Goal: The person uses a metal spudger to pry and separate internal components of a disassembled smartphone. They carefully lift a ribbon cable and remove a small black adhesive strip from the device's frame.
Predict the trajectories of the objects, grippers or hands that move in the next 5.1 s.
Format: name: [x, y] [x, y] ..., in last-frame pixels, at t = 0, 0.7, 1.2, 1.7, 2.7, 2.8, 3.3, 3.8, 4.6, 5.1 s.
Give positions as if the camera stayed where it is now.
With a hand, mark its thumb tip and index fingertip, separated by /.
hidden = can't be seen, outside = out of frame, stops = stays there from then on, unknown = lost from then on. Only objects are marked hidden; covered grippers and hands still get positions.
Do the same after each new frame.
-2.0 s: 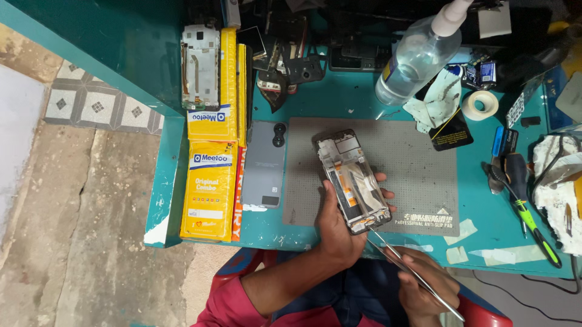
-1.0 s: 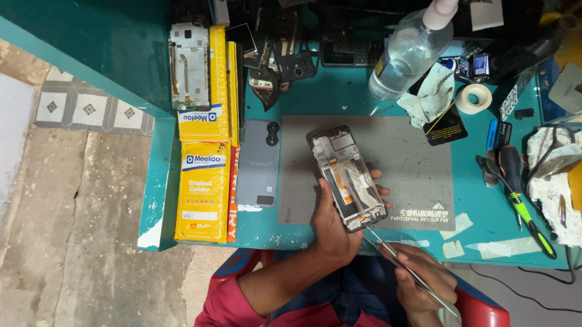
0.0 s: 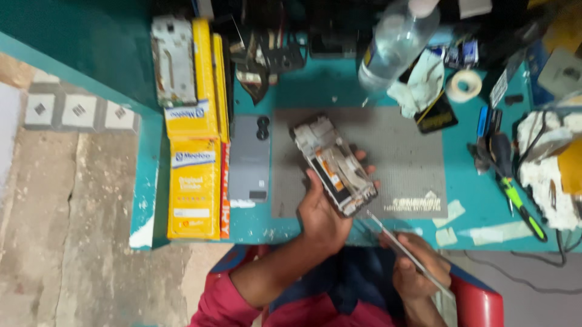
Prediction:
metal tweezers: [412, 258] [395, 250] [388, 248] [378, 247] [378, 247] [380, 249] [384, 248] [384, 243] [377, 246] [402, 258]
left hand: [307, 171]/[342, 148] [304, 172]/[339, 156] [303, 171]/[340, 160] [303, 172]/[338, 159] [301, 170]/[336, 160] [301, 170]/[336, 160] [301, 170]/[336, 160] [299, 170]/[338, 161] [300, 170]/[340, 157] [299, 169]/[338, 162]
right hand: [406, 261]/[402, 233] [387, 245]/[392, 233] [377, 241]/[381, 232] [365, 238]/[373, 230] [367, 242]/[377, 232] [370, 242]/[380, 233] [372, 235]/[380, 229] [370, 233]/[376, 226] [372, 236]/[376, 225] [391, 251]/[403, 237]

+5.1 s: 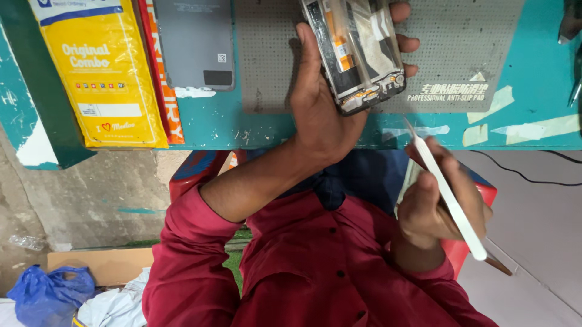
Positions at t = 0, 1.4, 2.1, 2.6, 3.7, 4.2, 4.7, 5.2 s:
metal tweezers: [444, 188] [417, 171] [415, 170] [416, 167] [420, 163] [421, 158] [432, 167] [410, 168]
left hand: [295, 31]/[369, 17] [298, 35]/[370, 1] [297, 33]/[372, 2] [298, 31]/[373, 11] [297, 33]/[375, 5] [296, 35]/[372, 9] [296, 33]/[372, 8] [296, 33]/[372, 20]
right hand: [430, 180]/[451, 157] [401, 151]/[416, 145] [404, 156]/[414, 143] [402, 147]/[414, 136] [403, 150]/[419, 137] [403, 157]/[418, 133] [419, 180]/[424, 144] [394, 156]/[407, 139]

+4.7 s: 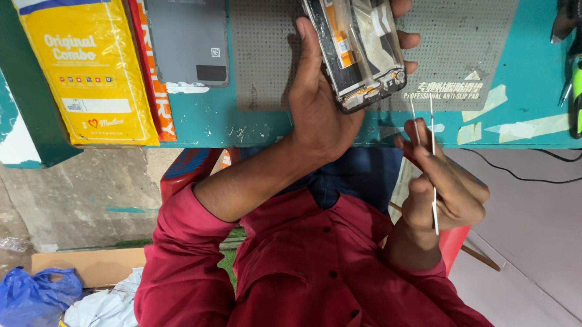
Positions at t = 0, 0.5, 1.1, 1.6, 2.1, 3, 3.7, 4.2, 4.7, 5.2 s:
metal tweezers: [431, 163] [407, 165] [404, 163] [390, 164] [383, 159] [383, 154] [382, 152] [375, 154] [378, 161] [479, 87]
left hand: [295, 27]/[373, 4] [295, 27]/[373, 16] [303, 26]/[380, 11] [300, 28]/outside [296, 28]/outside [295, 29]/outside [296, 24]/outside [298, 25]/outside [297, 26]/outside [295, 27]/outside
right hand: [418, 177]/[423, 141] [393, 153]/[406, 136] [389, 144]/[402, 130] [381, 145]/[395, 135] [376, 147]/[390, 134] [373, 150]/[390, 133] [373, 149]/[385, 136] [363, 149]/[374, 142] [367, 156]/[377, 150] [475, 73]/[474, 61]

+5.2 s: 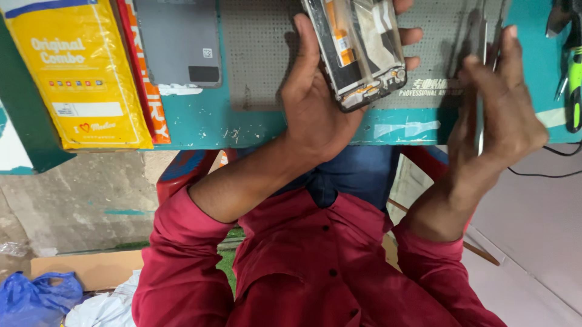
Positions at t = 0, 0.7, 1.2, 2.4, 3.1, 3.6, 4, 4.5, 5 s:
disassembled smartphone frame: [348, 25] [360, 23] [366, 23] [354, 18] [354, 23] [353, 23] [352, 21] stops
metal tweezers: [483, 82] [478, 50] [475, 24] [558, 100] [439, 167] [429, 163] [416, 156] [411, 146] [412, 146]
left hand: [294, 20]/outside [306, 21]/[384, 4] [312, 17]/[387, 17] [303, 18]/outside [304, 22]/outside [306, 21]/outside [304, 22]/outside stops
right hand: [477, 67]/[477, 54] [372, 103]/[382, 77] [381, 97]/[392, 81] [516, 70]/[517, 72] [409, 150]/[447, 170] [406, 138]/[430, 158] [397, 142]/[408, 151] [394, 138]/[401, 151] [393, 135]/[399, 151]

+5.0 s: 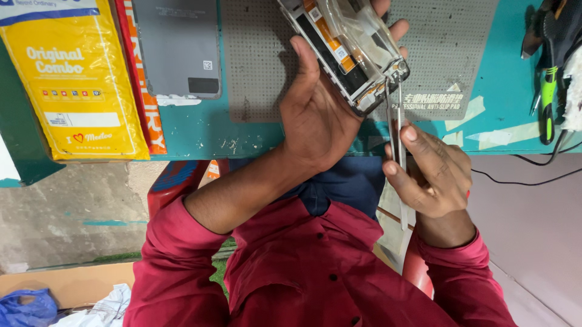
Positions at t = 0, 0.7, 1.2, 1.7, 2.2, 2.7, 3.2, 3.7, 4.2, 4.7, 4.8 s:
metal tweezers: [400, 155] [396, 147] [400, 147] [397, 156] [495, 105] [465, 26] stops
left hand: [294, 41]/outside [295, 45]/[355, 3] [294, 44]/outside [292, 50]/[351, 0] [291, 49]/outside [299, 49]/outside [307, 59]/[368, 10] [307, 61]/[367, 12] [304, 54]/[363, 11] [302, 59]/[357, 10] [302, 60]/[358, 9]
right hand: [381, 145]/[387, 160] [377, 148]/[380, 160] [386, 145]/[388, 158] [385, 150]/[385, 167] [481, 96]/[485, 97] [432, 104]/[441, 82] [394, 102]/[398, 84] [386, 94]/[405, 94] [392, 96]/[407, 100] [387, 111]/[407, 113] [387, 116]/[407, 117]

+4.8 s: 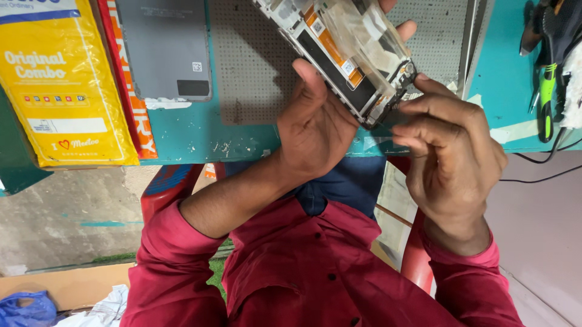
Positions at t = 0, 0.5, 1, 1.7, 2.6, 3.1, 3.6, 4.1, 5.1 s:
disassembled smartphone frame: [335, 47] [336, 48] [338, 52] [347, 58] [350, 49] [315, 15] [332, 23] [330, 26] [338, 34]
metal tweezers: [474, 26] [474, 26] [474, 26] [474, 26] [477, 36] [525, 145] [453, 172] [390, 167] [392, 170]
small black adhesive strip: hidden [389, 108] [397, 106] [405, 142] hidden hidden hidden hidden hidden
left hand: [299, 62]/[359, 5] [294, 56]/[362, 4] [295, 59]/[362, 5] [292, 53]/[379, 8] [290, 47]/[383, 5] [237, 9]/outside [254, 14]/outside [262, 22]/outside [270, 25]/outside
right hand: [389, 120]/[411, 121] [378, 142]/[403, 135] [389, 129]/[411, 106] [414, 134]/[424, 131] [465, 60]/[484, 50] [519, 143]/[517, 120] [468, 198]/[468, 162] [381, 154]/[397, 129] [374, 151]/[390, 132]

